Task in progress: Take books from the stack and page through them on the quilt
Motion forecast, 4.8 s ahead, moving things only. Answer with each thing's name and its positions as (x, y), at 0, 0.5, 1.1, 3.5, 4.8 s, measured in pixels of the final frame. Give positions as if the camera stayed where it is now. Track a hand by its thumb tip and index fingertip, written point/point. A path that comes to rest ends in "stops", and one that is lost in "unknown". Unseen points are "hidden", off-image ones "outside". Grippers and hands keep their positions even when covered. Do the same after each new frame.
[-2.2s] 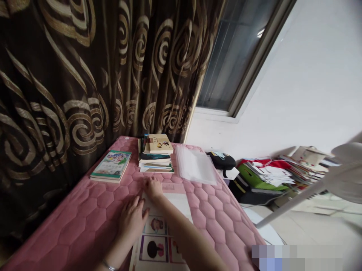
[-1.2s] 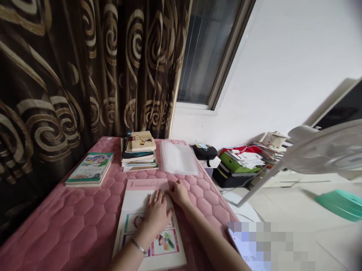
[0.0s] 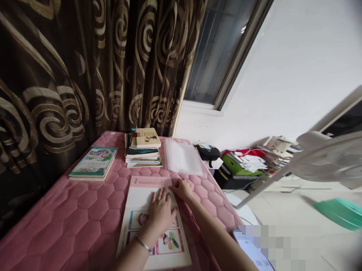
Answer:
pink illustrated book: (153, 217) (152, 218) (152, 217) (162, 200) (155, 200)
left hand: (175, 207)/(170, 194) (173, 205)/(170, 194) (144, 188)/(144, 178) (128, 203)/(137, 199) (168, 191)/(170, 184)
right hand: (171, 187)/(176, 186) (171, 181)/(173, 179) (169, 191)/(164, 188) (185, 195)/(191, 198) (163, 194)/(160, 188)

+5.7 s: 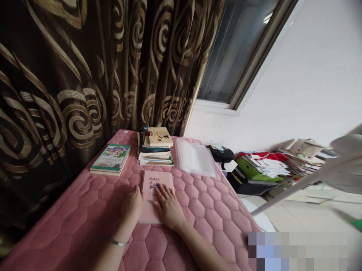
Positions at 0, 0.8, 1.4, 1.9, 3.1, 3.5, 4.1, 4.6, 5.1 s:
left hand: (142, 193)/(140, 193) (141, 193)/(142, 187) (147, 194)/(145, 191) (147, 191)/(143, 189) (154, 206)/(160, 192) (150, 207)/(157, 193) (144, 207)/(149, 193) (156, 207)/(159, 194) (158, 182)/(158, 174)
right hand: (154, 203)/(154, 188) (174, 199)/(168, 187) (148, 189)/(143, 180) (158, 186)/(160, 175) (167, 184)/(169, 174) (158, 202)/(157, 188) (167, 204)/(164, 190) unknown

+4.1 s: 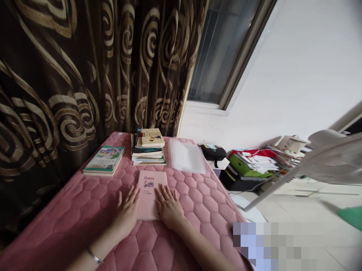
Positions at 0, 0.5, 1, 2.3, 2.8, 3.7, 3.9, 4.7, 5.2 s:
left hand: (135, 205)/(141, 191) (148, 204)/(151, 192) (150, 181)/(151, 173) (142, 201)/(140, 203) (157, 195)/(160, 191) (143, 191)/(142, 185) (141, 189)/(141, 185) (160, 183)/(159, 174) (153, 180)/(153, 172)

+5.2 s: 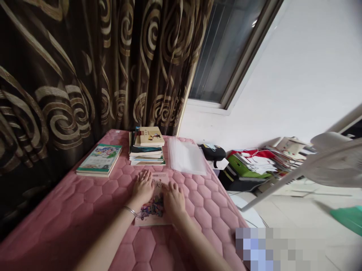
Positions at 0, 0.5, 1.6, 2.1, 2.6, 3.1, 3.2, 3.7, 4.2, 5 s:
pink illustrated book: (154, 198) (154, 198) (154, 198) (154, 198) (154, 198) (154, 198) (154, 198) (154, 198) (154, 198) (155, 189)
left hand: (151, 182)/(151, 173) (151, 180)/(153, 172) (144, 207)/(146, 192) (142, 204)/(144, 192) (147, 197)/(150, 193) (152, 178)/(153, 170) (148, 178)/(147, 170) (144, 186)/(144, 175) (138, 189)/(140, 188) (139, 179)/(141, 180)
right hand: (164, 191)/(160, 183) (159, 182)/(160, 173) (162, 208)/(164, 193) (163, 209)/(163, 195) (154, 179)/(155, 171) (157, 179)/(158, 170) (158, 179)/(158, 170) (152, 200)/(154, 186) (167, 195)/(168, 187) (168, 181)/(167, 178)

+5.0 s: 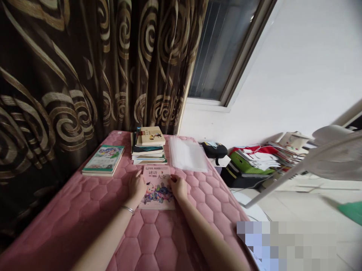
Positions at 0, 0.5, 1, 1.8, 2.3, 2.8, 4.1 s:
left hand: (142, 178)/(144, 178) (143, 178)/(144, 174) (150, 203)/(150, 199) (149, 207)/(151, 197) (146, 207)/(148, 198) (140, 205)/(146, 198) (152, 206)/(154, 205)
right hand: (170, 179)/(169, 176) (168, 189)/(163, 182) (169, 190)/(166, 184) (153, 212)/(156, 198) (164, 206)/(162, 198) (174, 207)/(169, 200) (158, 208)/(159, 199)

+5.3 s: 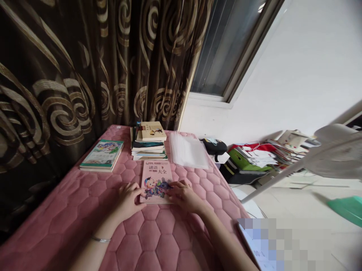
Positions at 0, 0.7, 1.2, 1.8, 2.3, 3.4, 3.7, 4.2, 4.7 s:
pink illustrated book: (157, 181) (158, 182) (156, 184) (155, 190) (159, 181) stops
left hand: (142, 203)/(144, 197) (145, 204)/(146, 195) (140, 202)/(143, 194) (128, 187)/(130, 182) (137, 186)/(139, 181) (147, 192)/(152, 191) (156, 196)/(158, 194) (143, 194)/(144, 190) (139, 194)/(143, 188)
right hand: (169, 198)/(166, 195) (157, 167)/(158, 163) (156, 166)/(160, 162) (176, 186)/(180, 188) (179, 182)/(180, 185) (159, 195)/(162, 190) (161, 194)/(162, 189) (173, 194)/(171, 189) (180, 194)/(175, 190)

